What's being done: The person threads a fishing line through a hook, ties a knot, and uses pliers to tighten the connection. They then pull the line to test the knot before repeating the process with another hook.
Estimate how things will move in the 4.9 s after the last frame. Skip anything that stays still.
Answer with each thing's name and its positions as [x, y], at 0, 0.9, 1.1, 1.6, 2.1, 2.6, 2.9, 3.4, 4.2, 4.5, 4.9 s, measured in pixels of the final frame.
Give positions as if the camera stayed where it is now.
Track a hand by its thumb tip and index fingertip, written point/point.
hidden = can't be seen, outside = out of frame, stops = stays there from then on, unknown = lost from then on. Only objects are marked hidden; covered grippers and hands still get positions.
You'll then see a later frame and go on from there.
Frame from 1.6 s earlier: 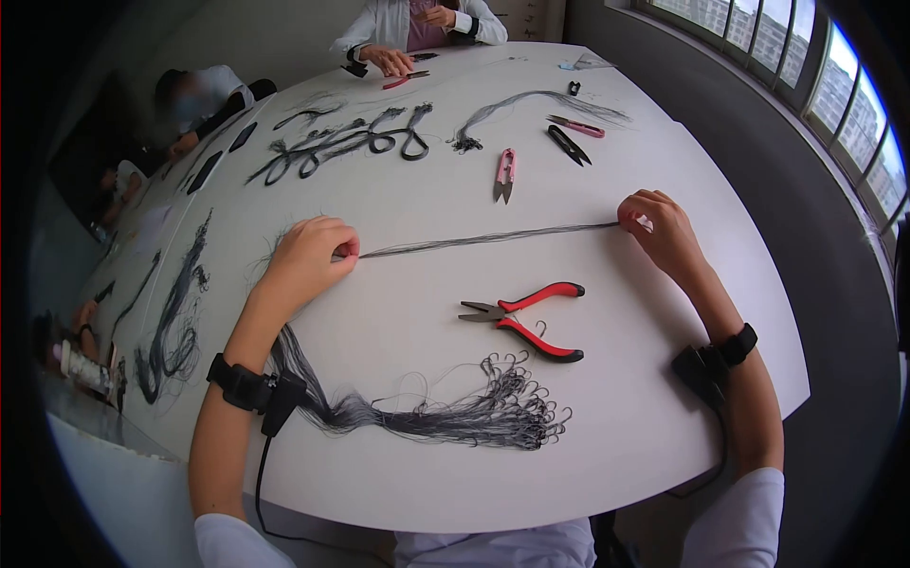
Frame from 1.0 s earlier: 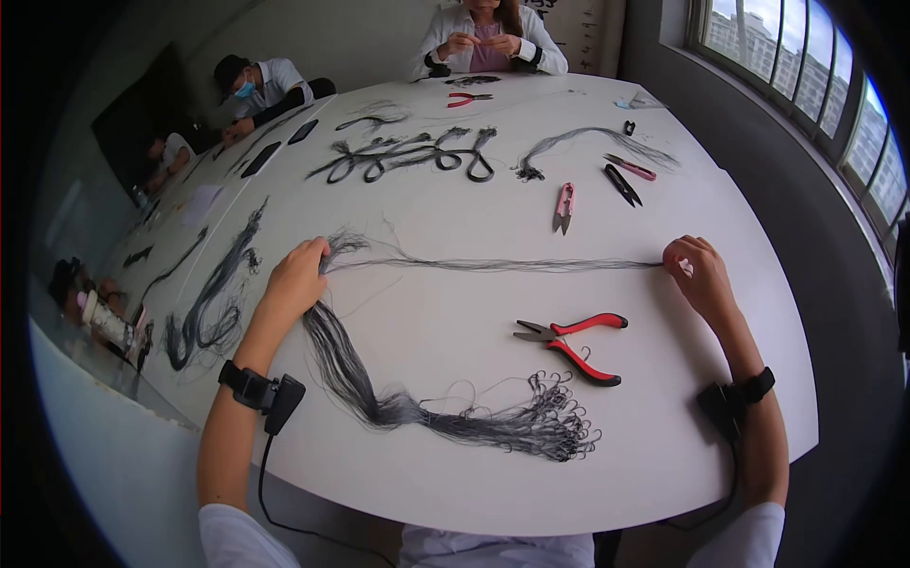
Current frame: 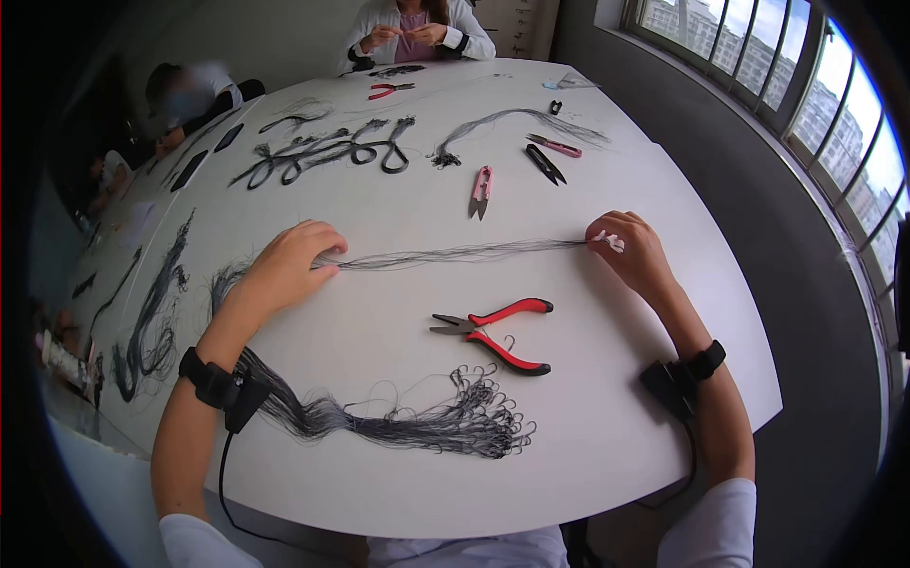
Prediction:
red-handled pliers: [481, 327] [479, 325] [478, 322] [462, 301] stops
thin bundle of hooked fishing lines: [448, 254] [404, 248] stops
single fishing hook with line: [491, 369] hidden hidden [477, 364] [487, 318] [461, 371] [428, 424] [508, 304] [438, 321] [440, 393] [488, 372]
left hand: [331, 270]/[338, 246] [429, 366]/[421, 361] [425, 366]/[417, 362] [441, 358]/[444, 355] [437, 340]/[447, 371] [366, 253]/[448, 254] [355, 248]/[418, 224] [437, 336]/[477, 394] [361, 259]/[458, 277] [399, 287]/[465, 292] [458, 364]/[489, 397]
right hand: [597, 245]/[595, 236] [499, 353]/[515, 336] [510, 348]/[520, 337] [478, 365]/[461, 337] [481, 333]/[475, 342] [470, 378]/[469, 385] [459, 466]/[456, 463] [568, 277]/[570, 325] [505, 284]/[507, 304] [456, 420]/[450, 419] [484, 369]/[484, 376]

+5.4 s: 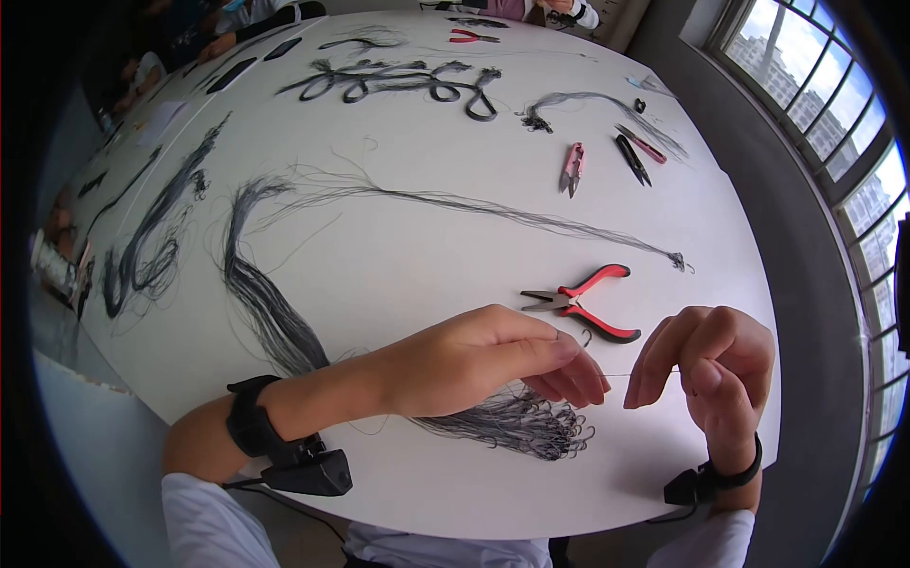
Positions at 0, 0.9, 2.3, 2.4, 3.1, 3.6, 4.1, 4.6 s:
single fishing hook with line: [620, 375] [509, 355] [646, 300] [612, 288] [528, 395] [557, 399] [565, 396] [589, 398]
left hand: [569, 339]/[604, 371] [500, 193]/[583, 186] [573, 345]/[595, 461] [559, 313]/[606, 439] [526, 268]/[581, 289] [553, 317]/[581, 355] [562, 352]/[574, 387] [574, 406]/[581, 439]
right hand: [689, 368]/[679, 387] [543, 468]/[544, 465] [714, 243]/[705, 283] [682, 247]/[673, 283] [551, 422]/[551, 419] [576, 438]/[574, 435] [583, 428]/[582, 423] [599, 393]/[596, 384]

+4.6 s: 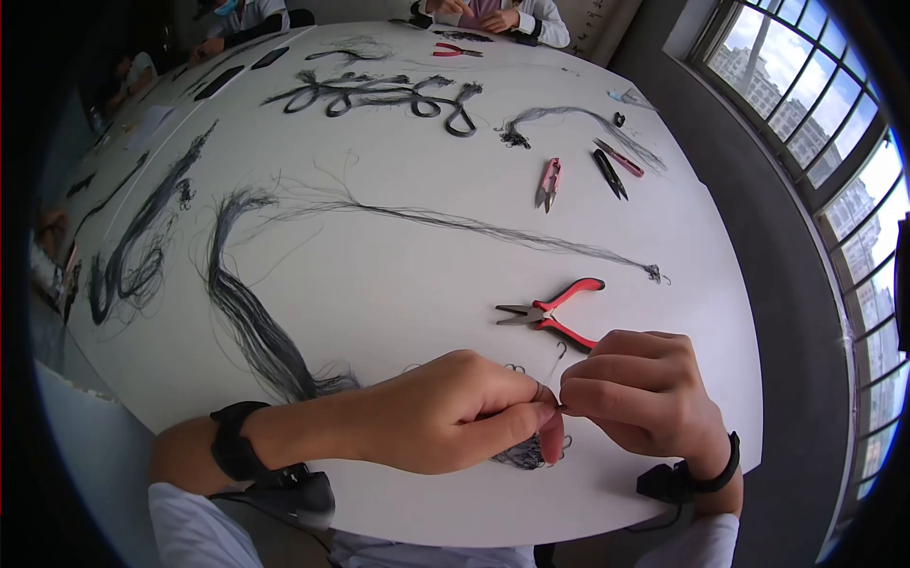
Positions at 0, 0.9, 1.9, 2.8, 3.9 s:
single fishing hook with line: [560, 408] [555, 383] [547, 373] [549, 369] [532, 354]
left hand: [544, 415]/[554, 447] [536, 399]/[545, 429] [518, 395]/[513, 397] [539, 391]/[534, 422] [526, 383]/[502, 399]
right hand: [571, 403]/[566, 394] [573, 395]/[572, 375] [562, 370]/[563, 358] [561, 371]/[551, 366] [554, 370]/[556, 361]

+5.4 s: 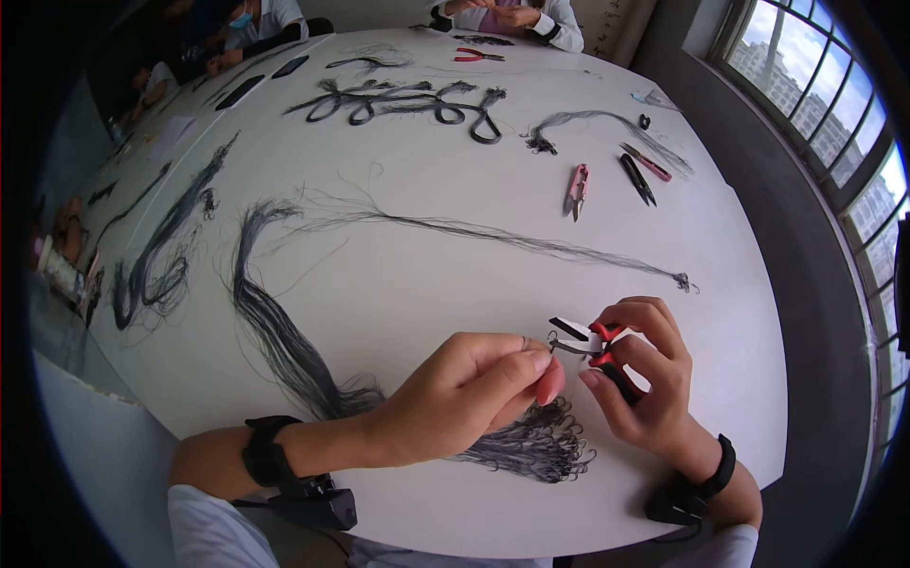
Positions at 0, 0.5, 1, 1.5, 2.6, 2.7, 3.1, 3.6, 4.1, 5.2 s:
red-handled pliers: [603, 348] [601, 358] [597, 356] [598, 353] [596, 347] [593, 345] [598, 350] [591, 358] [590, 358] [585, 347]
single fishing hook with line: [552, 341] [548, 338] [544, 329] [548, 336] [544, 327] [543, 324] [545, 334] [542, 345] [531, 338] [533, 326]
left hand: [541, 355]/[539, 405] [540, 356]/[541, 404] [535, 343]/[536, 391] [535, 345]/[541, 396] [532, 337]/[534, 384] [529, 335]/[531, 383] [527, 331]/[529, 380] [538, 352]/[548, 385] [530, 343]/[542, 376] [524, 331]/[535, 366]

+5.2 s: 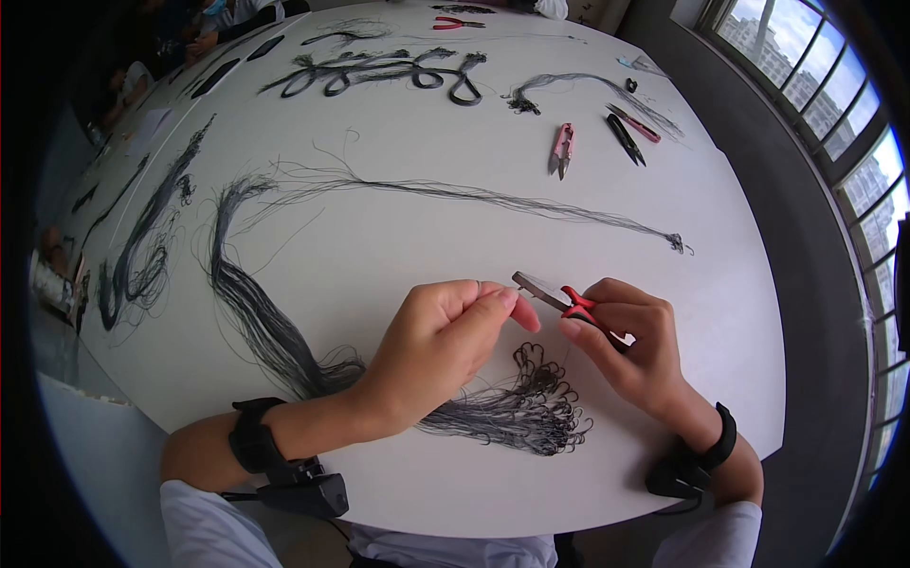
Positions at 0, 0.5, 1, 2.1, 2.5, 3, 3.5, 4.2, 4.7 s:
red-handled pliers: [576, 308] [577, 301] [601, 274] stops
single fishing hook with line: [519, 287] [517, 282] [554, 325] [559, 353] [561, 350] [559, 354] [557, 349] [561, 343] [565, 351]
left hand: [509, 291]/[523, 330] [504, 289]/[515, 331] [531, 322]/[525, 371] [538, 358]/[546, 343] [538, 352]/[545, 342] [539, 358]/[547, 351] [538, 353]/[546, 346] [537, 350]/[543, 343] [547, 357]/[550, 352]
right hand: [566, 326]/[580, 329] [569, 317]/[586, 322] [607, 286]/[624, 278] [576, 361]/[569, 353] [564, 366]/[563, 363] [570, 360]/[570, 357] [563, 359]/[559, 369] [577, 359]/[566, 370] [582, 358]/[580, 352]

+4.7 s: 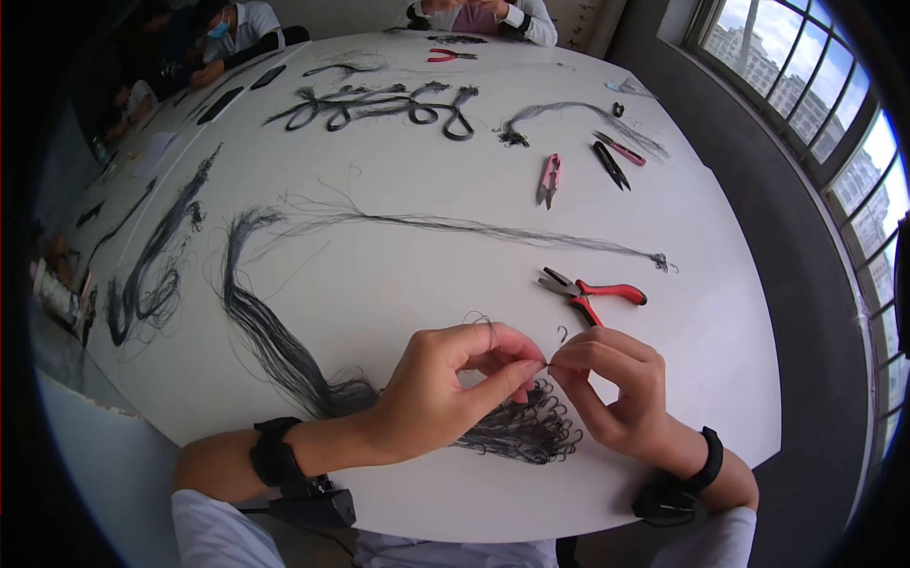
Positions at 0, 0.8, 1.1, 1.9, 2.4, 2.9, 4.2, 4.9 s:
single fishing hook with line: [547, 365] [544, 359] [543, 363] [545, 369] [545, 358] [642, 255] [675, 263] hidden
left hand: [531, 370]/[534, 366] [526, 366]/[532, 361] [523, 370]/[528, 364] [522, 375]/[531, 363] [493, 301]/[510, 308] [330, 184]/[345, 179] [349, 226]/[335, 215] [503, 338]/[506, 314]
right hand: [563, 370]/[560, 365] [564, 362]/[561, 360] [557, 368]/[552, 377] [557, 377]/[550, 384] [568, 365]/[570, 366] [645, 259]/[643, 269] [669, 254]/[673, 261] [576, 340]/[577, 333]

